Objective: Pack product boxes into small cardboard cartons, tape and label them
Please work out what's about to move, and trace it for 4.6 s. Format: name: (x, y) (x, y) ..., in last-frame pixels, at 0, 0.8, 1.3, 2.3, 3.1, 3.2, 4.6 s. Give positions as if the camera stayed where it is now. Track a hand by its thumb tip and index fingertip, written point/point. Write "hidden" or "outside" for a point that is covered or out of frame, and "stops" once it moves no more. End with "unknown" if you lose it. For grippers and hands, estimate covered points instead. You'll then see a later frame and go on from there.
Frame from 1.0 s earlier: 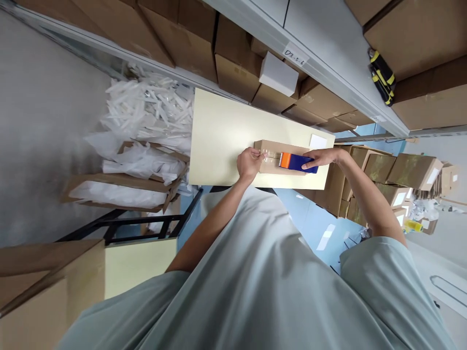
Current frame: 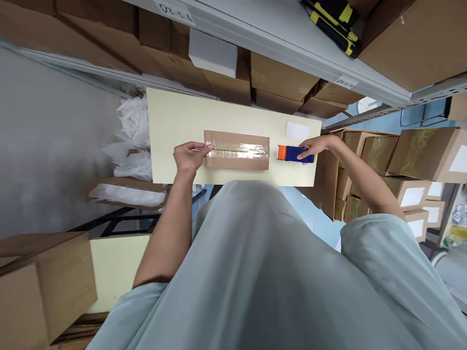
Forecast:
small brown cardboard carton: (236, 151) (236, 151) (236, 151) (236, 151) (227, 150) (224, 153) (209, 144)
orange and blue tape dispenser: (296, 154) (290, 157) (293, 155) outside outside outside outside
left hand: (215, 145)/(206, 147) (215, 146)/(206, 147) (198, 147)/(190, 148) (187, 94)/(183, 75) unknown
right hand: (296, 164)/(302, 163) (291, 165)/(290, 161) (285, 162)/(290, 158) (246, 43)/outside (249, 144)/(257, 142) (249, 147)/(257, 148) outside

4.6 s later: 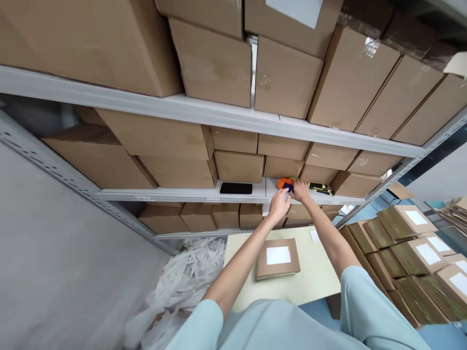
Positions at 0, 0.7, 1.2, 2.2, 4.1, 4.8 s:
small brown cardboard carton: (277, 259) (277, 259) (277, 259) (277, 259) (278, 248) (282, 244)
orange and blue tape dispenser: (287, 186) (296, 208) (315, 232) (336, 255) (317, 263) (320, 246)
left hand: (288, 196)/(291, 188) (290, 222)/(289, 217) (303, 246)/(305, 239) (334, 254)/(333, 255) (291, 248)/(280, 252) (288, 256)/(272, 258)
right hand: (291, 191)/(293, 184) (294, 213)/(295, 211) (307, 243)/(298, 237) (348, 271)/(344, 266) (319, 274)/(318, 270) (323, 255)/(324, 251)

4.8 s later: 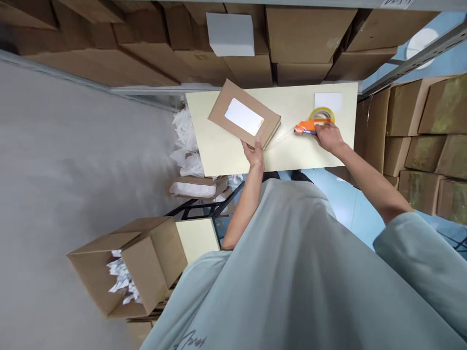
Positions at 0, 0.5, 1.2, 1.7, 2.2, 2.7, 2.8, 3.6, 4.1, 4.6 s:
small brown cardboard carton: (244, 117) (236, 119) (211, 131) (215, 132) (217, 129) (233, 137) (234, 137) (238, 137) (226, 130) (226, 130)
orange and blue tape dispenser: (314, 123) (291, 106) (246, 160) (300, 127) (279, 95) (284, 141) (287, 143) (277, 109) (265, 69) outside
left hand: (259, 132)/(241, 130) (248, 142)/(233, 133) (241, 138)/(224, 123) (241, 138)/(222, 123) (231, 99)/(208, 98) (260, 145)/(257, 133) (262, 146)/(258, 135) (261, 153)/(268, 142) (267, 111)/(260, 80) (243, 10)/outside
right hand: (313, 136)/(317, 132) (287, 111)/(299, 120) (246, 166)/(246, 166) (302, 135)/(302, 132) (283, 103)/(283, 101) (291, 144)/(281, 142) (295, 146)/(284, 144) unknown

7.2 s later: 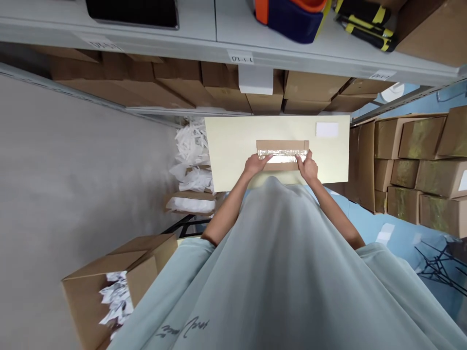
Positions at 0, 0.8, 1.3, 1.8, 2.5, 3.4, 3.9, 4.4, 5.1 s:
small brown cardboard carton: (282, 156) (282, 148) stops
white adhesive label with yellow mark: (327, 129) (327, 129) (327, 129) (327, 129) (328, 127) (317, 124) (316, 125) (314, 125) (337, 131)
left hand: (273, 156)/(266, 161) (271, 167)/(263, 156) (284, 141)/(280, 129) (317, 133)/(313, 132) (312, 126)/(310, 129) (307, 116)/(308, 124) (305, 118)/(305, 126) (306, 117)/(304, 122) (321, 123)/(311, 132)
right hand: (294, 154)/(306, 151) (296, 163)/(299, 155) (320, 143)/(321, 141) (329, 136)/(330, 134) (329, 134)/(327, 134) (317, 136)/(312, 123) stops

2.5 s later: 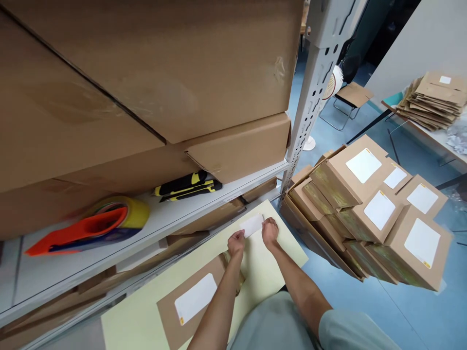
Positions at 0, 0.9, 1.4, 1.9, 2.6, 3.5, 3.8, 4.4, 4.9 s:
white adhesive label with yellow mark: (252, 226) (237, 235) (239, 235) (238, 235) (213, 286) hidden hidden hidden hidden
left hand: (243, 229)/(243, 232) (228, 230)/(232, 237) (228, 232)/(233, 238) (228, 232)/(231, 235) (205, 275)/(212, 275) unknown
right hand: (265, 223)/(264, 223) (253, 235)/(244, 224) stops

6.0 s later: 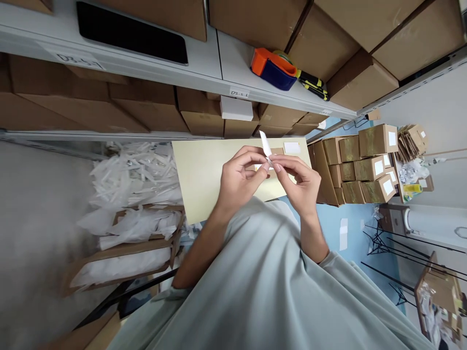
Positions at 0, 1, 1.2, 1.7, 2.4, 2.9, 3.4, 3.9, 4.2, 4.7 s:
white adhesive label with yellow mark: (266, 146) (276, 161) (274, 168) (276, 167) (292, 163) (286, 170) (269, 164) (265, 162) stops
right hand: (274, 165)/(268, 164) (291, 164)/(290, 166) (280, 174)/(276, 174) (269, 187)/(265, 187) (304, 158)/(302, 161) (301, 171)/(300, 175) (279, 161)/(279, 164) (276, 160)/(276, 161) stops

